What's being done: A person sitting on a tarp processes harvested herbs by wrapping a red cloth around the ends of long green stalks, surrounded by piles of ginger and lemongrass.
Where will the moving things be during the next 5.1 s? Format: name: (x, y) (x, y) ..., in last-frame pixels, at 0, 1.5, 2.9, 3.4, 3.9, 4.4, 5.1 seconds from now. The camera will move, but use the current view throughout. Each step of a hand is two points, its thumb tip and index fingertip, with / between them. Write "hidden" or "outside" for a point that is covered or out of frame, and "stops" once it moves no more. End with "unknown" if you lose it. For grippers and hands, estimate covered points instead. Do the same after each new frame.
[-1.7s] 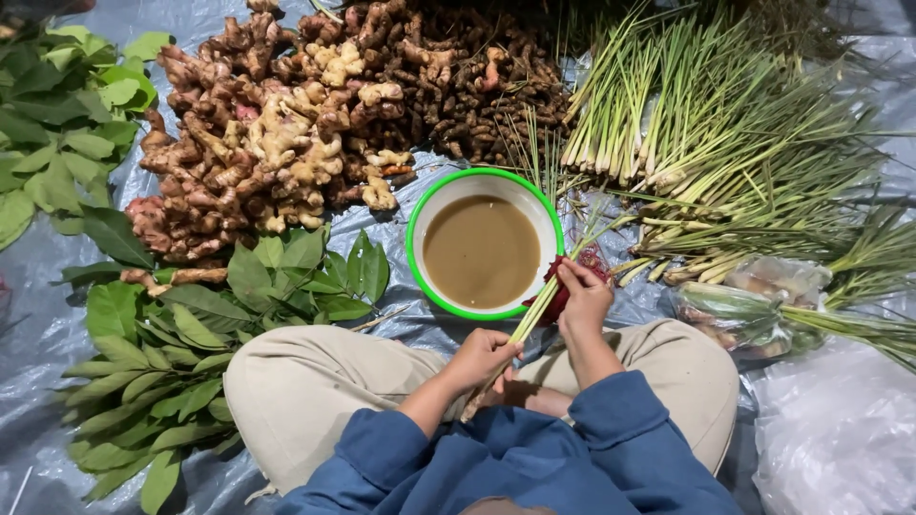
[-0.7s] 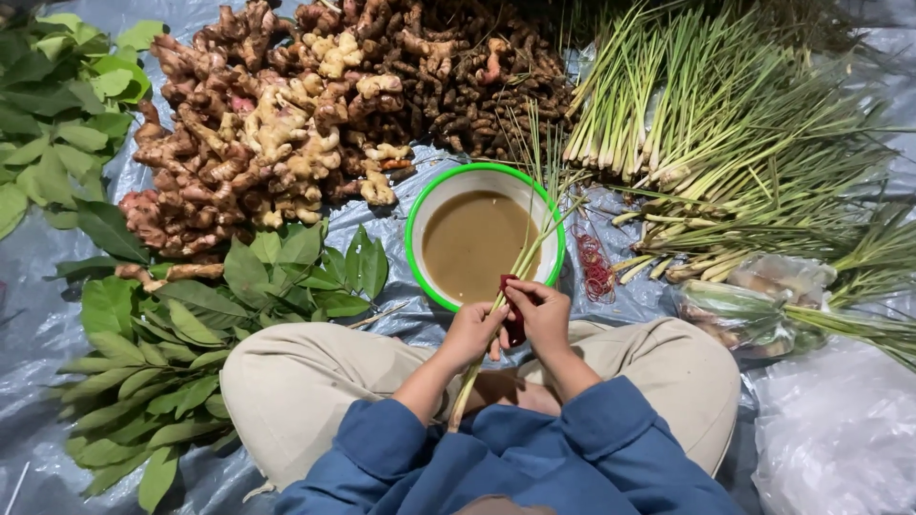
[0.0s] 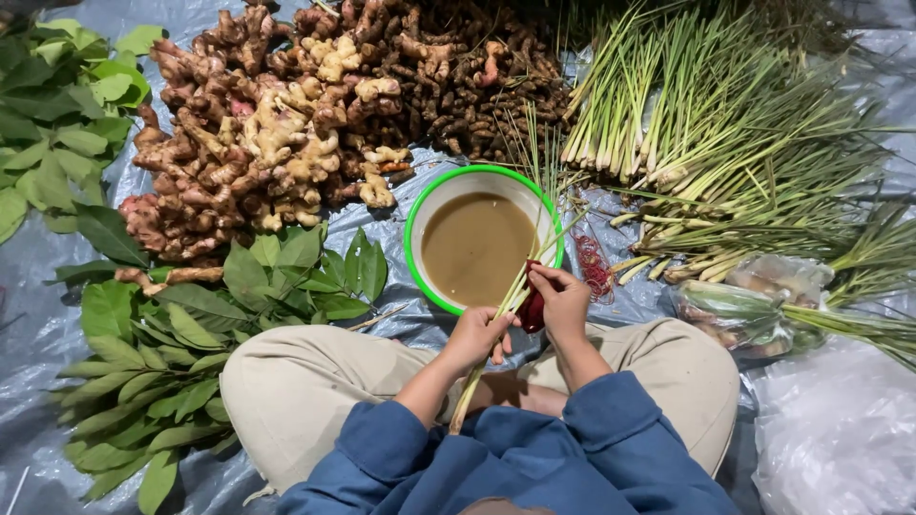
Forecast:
lemongrass stalk: (507, 303) (516, 315) (489, 287) (491, 290) (497, 299) (500, 299) (508, 305)
dark red cloth: (532, 300) (584, 272) (519, 297) (512, 298) (504, 300) (503, 302) (515, 305)
left hand: (509, 315)/(513, 327) (516, 327)/(520, 339) (484, 301)/(497, 312) (486, 302)/(499, 313) (497, 311)/(507, 328) (499, 314)/(503, 336) (506, 317)/(512, 336)
right hand: (527, 274)/(533, 264) (598, 242)/(607, 236) (530, 277)/(541, 267) (522, 281)/(523, 287) (508, 289)/(513, 289) (503, 294)/(517, 279) (511, 286)/(538, 274)

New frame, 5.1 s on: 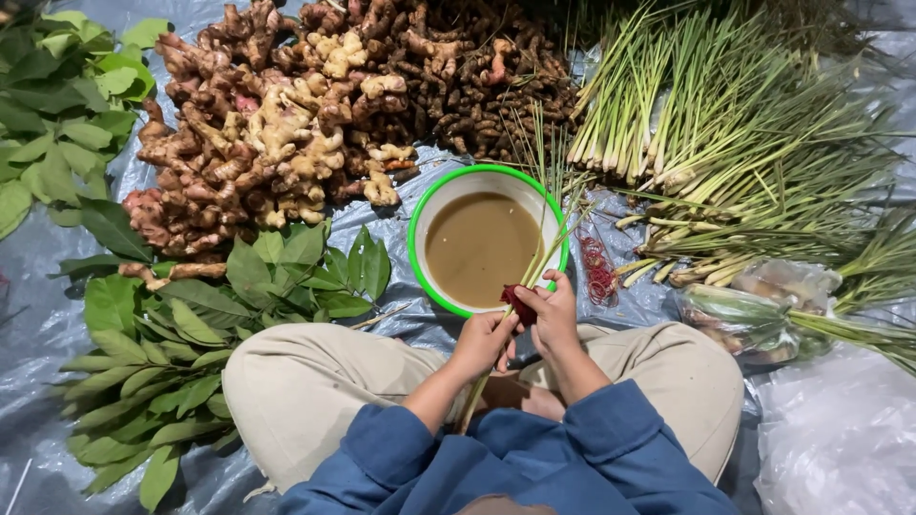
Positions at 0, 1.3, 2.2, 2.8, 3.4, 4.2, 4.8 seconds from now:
lemongrass stalk: (514, 305) (527, 312) (537, 315) (543, 320) (546, 322) (517, 310) (500, 292)
dark red cloth: (521, 305) (542, 289) (561, 279) (583, 268) (595, 263) (627, 251) (521, 290)
left hand: (512, 317)/(517, 336) (520, 328)/(526, 344) (526, 335)/(529, 354) (530, 341)/(533, 360) (533, 343)/(536, 362) (509, 327)/(519, 340) (489, 307)/(502, 324)
right hand: (517, 285)/(545, 274) (551, 263)/(578, 263) (572, 250)/(597, 256) (603, 238)/(625, 244) (614, 232)/(636, 239) (666, 221)/(670, 239) (536, 269)/(546, 268)

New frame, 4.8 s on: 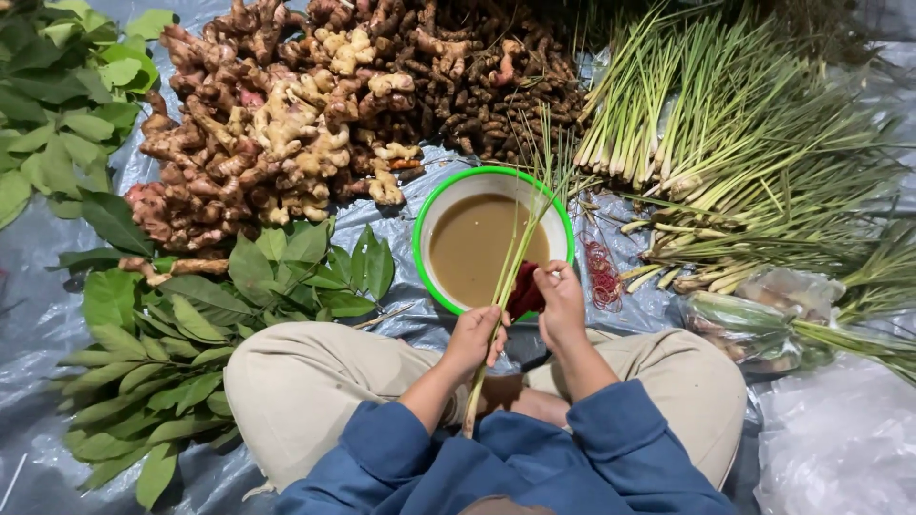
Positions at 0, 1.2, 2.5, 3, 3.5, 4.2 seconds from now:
lemongrass stalk: (504, 290) (525, 301) (532, 317) (474, 282) (459, 284) (475, 280)
dark red cloth: (525, 289) (549, 295) (648, 258) (576, 257) (558, 277) (515, 295)
left hand: (493, 306)/(506, 323) (517, 325)/(526, 340) (520, 337)/(530, 352) (467, 287)/(476, 286) (459, 299)/(468, 267) (496, 306)/(494, 301)
right hand: (540, 268)/(550, 267) (548, 270)/(579, 260) (685, 237)/(707, 253) (611, 237)/(612, 243) (592, 249)/(565, 244) (523, 282)/(521, 266)

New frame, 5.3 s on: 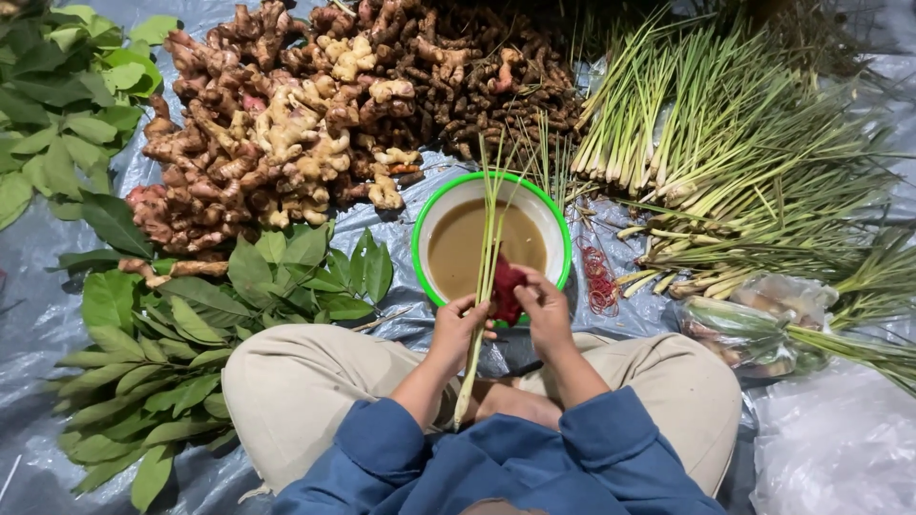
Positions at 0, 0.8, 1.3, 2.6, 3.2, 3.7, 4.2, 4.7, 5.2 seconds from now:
lemongrass stalk: (484, 292) (500, 297) (509, 303) (526, 310) (530, 313) (533, 315) (534, 316) (538, 317) (543, 318)
dark red cloth: (505, 292) (486, 297) (498, 305) (522, 294) (533, 288) (539, 286) (546, 280) (550, 275) (559, 273)
left hand: (487, 304)/(488, 296) (497, 320)/(499, 317) (509, 325)/(506, 322) (519, 333)/(516, 331) (521, 338)/(519, 337) (523, 341)/(520, 340) (525, 342)/(521, 342) (523, 346)/(520, 346) (525, 350)/(522, 348)
right hand: (517, 287)/(520, 282) (499, 297)/(498, 300) (512, 291)/(510, 297) (542, 274)/(537, 280) (552, 268)/(551, 274) (558, 264)/(556, 273) (561, 260)/(560, 272) (572, 255)/(568, 268) (585, 250)/(580, 261)

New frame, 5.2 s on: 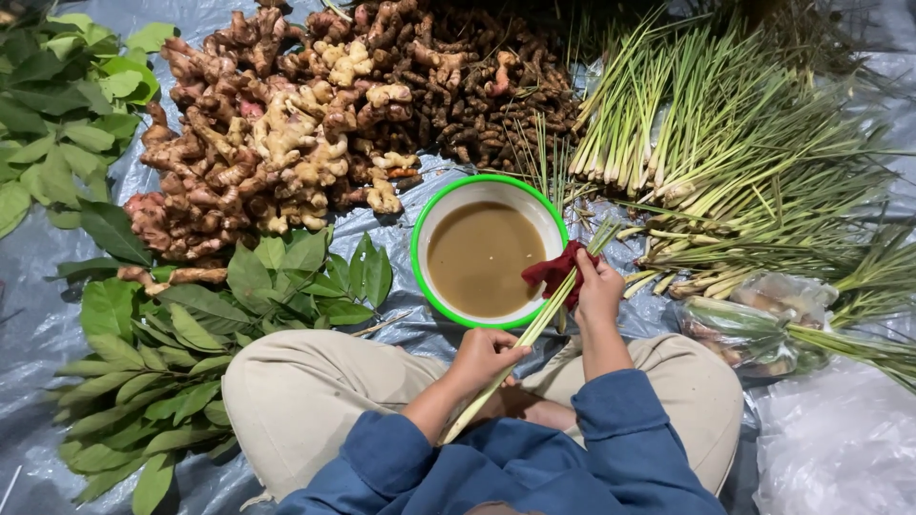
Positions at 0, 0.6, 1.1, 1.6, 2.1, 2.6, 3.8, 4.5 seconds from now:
lemongrass stalk: (542, 319) (550, 323) (553, 326) (556, 329) (517, 317) (491, 292) (486, 286) (506, 296)
dark red cloth: (558, 273) (576, 268) (585, 268) (592, 266) (651, 257) (530, 288) (540, 294) (504, 321)
left hand: (526, 352)/(522, 349) (530, 358)/(526, 357) (532, 362)/(530, 361) (533, 365)/(530, 364) (513, 340)/(509, 340) (492, 313)/(491, 312) (487, 308)/(489, 307) (496, 324)/(500, 326)
right hand: (583, 249)/(579, 261) (609, 243)/(604, 258) (625, 240)/(618, 251) (640, 239)/(633, 257) (690, 242)/(678, 243) (544, 273)/(540, 280) (556, 279)/(548, 266) (501, 298)/(500, 312)

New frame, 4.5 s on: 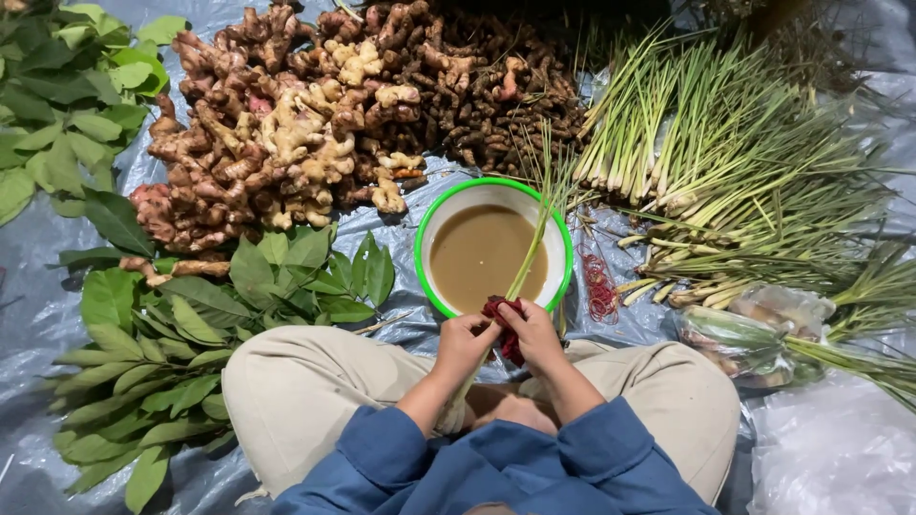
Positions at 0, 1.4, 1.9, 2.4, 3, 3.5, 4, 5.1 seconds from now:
lemongrass stalk: (508, 300) (522, 310) (532, 313) (532, 316) (537, 319) (542, 321) (549, 324) (555, 328)
dark red cloth: (505, 325) (529, 310) (548, 298) (554, 294) (563, 289) (575, 285) (592, 279) (607, 280)
left hand: (498, 328)/(501, 329) (513, 336)/(514, 333) (516, 344)/(518, 345) (517, 346)/(518, 349) (518, 350)/(520, 350) (519, 353)/(522, 352) (522, 359)/(524, 357) (525, 366)/(525, 367)
right hand: (503, 302)/(502, 316) (538, 278)/(530, 289) (558, 271)/(551, 278) (566, 266)/(558, 276) (582, 263)/(573, 269) (593, 257)/(583, 261) (613, 252)/(602, 258) (633, 254)/(622, 260)

